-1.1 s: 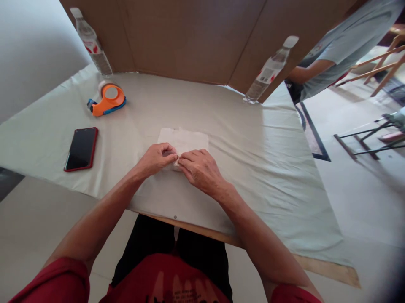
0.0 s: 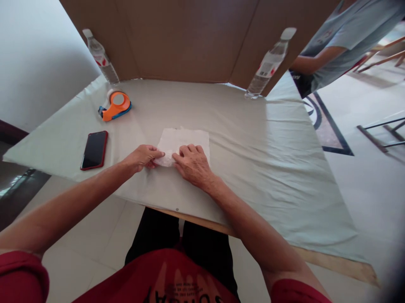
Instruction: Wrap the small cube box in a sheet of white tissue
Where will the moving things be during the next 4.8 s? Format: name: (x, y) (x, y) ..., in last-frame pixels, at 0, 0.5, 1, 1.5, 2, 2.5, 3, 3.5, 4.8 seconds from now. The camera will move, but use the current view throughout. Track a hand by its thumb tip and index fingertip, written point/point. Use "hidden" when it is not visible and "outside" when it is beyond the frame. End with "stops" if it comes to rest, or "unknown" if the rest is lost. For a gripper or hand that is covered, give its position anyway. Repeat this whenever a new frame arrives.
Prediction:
white tissue sheet: (183, 145) (189, 142) (191, 142) (195, 150) (193, 148) (188, 144) (183, 142) stops
left hand: (165, 155)/(161, 155) (175, 149)/(169, 150) (179, 155)/(183, 156) (181, 157)/(185, 155) (181, 156)/(184, 152) (182, 157)/(185, 157) (181, 159)/(182, 140) (183, 155)/(186, 150) (183, 154)/(187, 153)
right hand: (175, 162)/(176, 159) (176, 161)/(174, 145) (184, 159)/(177, 146) (206, 161)/(213, 154) (196, 155)/(209, 143) (190, 148)/(198, 135) (183, 161)/(183, 143) (190, 158)/(181, 138) (180, 132)/(183, 132)

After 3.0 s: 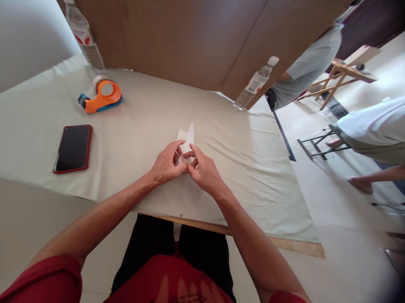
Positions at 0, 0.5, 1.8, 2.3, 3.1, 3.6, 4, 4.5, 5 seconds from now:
white tissue sheet: (187, 145) (187, 144) (186, 146) (185, 150) (182, 164) (184, 157) (182, 162) (183, 158) (184, 158)
left hand: (184, 163)/(185, 143) (185, 158)/(187, 153) (185, 157)/(189, 156) (184, 157)/(174, 146) (181, 163)/(178, 157) (180, 162)/(182, 154) (183, 156)/(173, 160) (187, 161)/(185, 151) (186, 162)/(182, 142)
right hand: (187, 165)/(185, 146) (194, 162)/(184, 141) (185, 135)/(185, 134) (187, 142)/(188, 144) (183, 172)/(182, 163) (186, 160)/(185, 155) (187, 151)/(186, 158) (193, 148)/(190, 149) (190, 143)/(187, 142)

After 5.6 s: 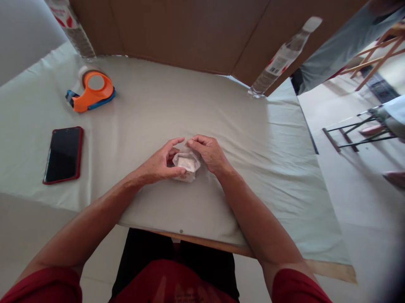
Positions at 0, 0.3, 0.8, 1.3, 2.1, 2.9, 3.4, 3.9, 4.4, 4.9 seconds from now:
left hand: (187, 171)/(185, 140) (188, 166)/(184, 143) (188, 163)/(186, 150) (187, 167)/(186, 149) (184, 173)/(181, 161) (187, 173)/(181, 164) (186, 168)/(179, 163) (186, 167)/(180, 139) (186, 165)/(187, 152) (180, 170)/(184, 162)
right hand: (187, 141)/(189, 147) (186, 143)/(187, 149) (186, 149)/(181, 147) (197, 157)/(192, 159) (192, 158)/(188, 164) (193, 151)/(193, 151) (187, 155)/(188, 158) (191, 155)/(190, 158) (183, 154)/(182, 158) (185, 159)/(181, 163)

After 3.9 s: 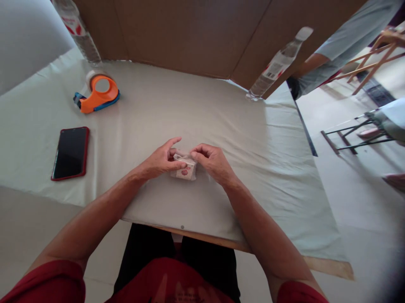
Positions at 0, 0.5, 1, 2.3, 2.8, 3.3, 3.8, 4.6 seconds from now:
small cream cube box with red logo: (185, 169) (185, 169) (185, 169) (185, 165) (185, 165) (185, 164) (185, 159) (173, 166)
white tissue sheet: (185, 167) (184, 167) (185, 169) (184, 165) (184, 165) (185, 165) (186, 159) (178, 160)
left hand: (187, 164)/(181, 139) (187, 163)/(188, 151) (182, 168)/(185, 160) (169, 153)/(173, 146) (176, 162)/(179, 150) (182, 168)/(185, 147) (186, 168)/(184, 139) (173, 141)/(174, 143)
right hand: (192, 153)/(190, 156) (184, 152)/(183, 156) (186, 157)/(182, 161) (204, 146)/(200, 143) (201, 146)/(199, 146) (182, 159)/(182, 156) (184, 136)/(185, 141) (173, 147)/(181, 145)

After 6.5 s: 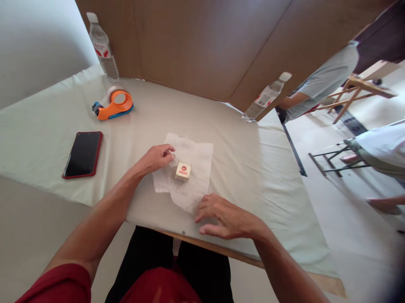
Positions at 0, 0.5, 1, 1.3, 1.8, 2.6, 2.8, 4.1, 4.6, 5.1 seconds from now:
small cream cube box with red logo: (183, 172) (210, 161) (245, 172) stops
left hand: (173, 156)/(175, 153) (176, 163)/(178, 159) (180, 166)/(178, 159) (179, 164)/(181, 159) (179, 132)/(185, 152) (188, 151)/(187, 153) stops
right hand: (200, 229)/(199, 227) (207, 170)/(206, 156) (196, 150)/(201, 134) (193, 142)/(190, 144) (195, 145)/(187, 146) (193, 156)/(191, 152) (194, 154)/(190, 155) (202, 146)/(200, 150) (202, 146)/(200, 149) (198, 149)/(196, 151)

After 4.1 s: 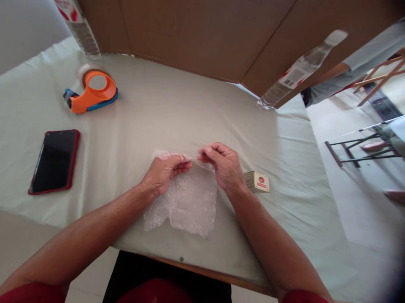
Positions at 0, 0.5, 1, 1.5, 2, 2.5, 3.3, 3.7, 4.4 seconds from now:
left hand: (186, 156)/(186, 159) (186, 155)/(183, 159) (185, 156)/(184, 158) (184, 156)/(183, 159) (185, 155)/(182, 159) (182, 153)/(181, 156) (185, 163)/(187, 147) (184, 160)/(187, 162) (189, 161)/(186, 166)
right hand: (204, 148)/(202, 152) (205, 149)/(202, 152) (199, 153)/(196, 156) (195, 159)/(192, 162) (193, 160)/(191, 164) (199, 166)/(197, 158) (201, 152)/(200, 157) (199, 156)/(199, 155) (195, 162)/(194, 165)

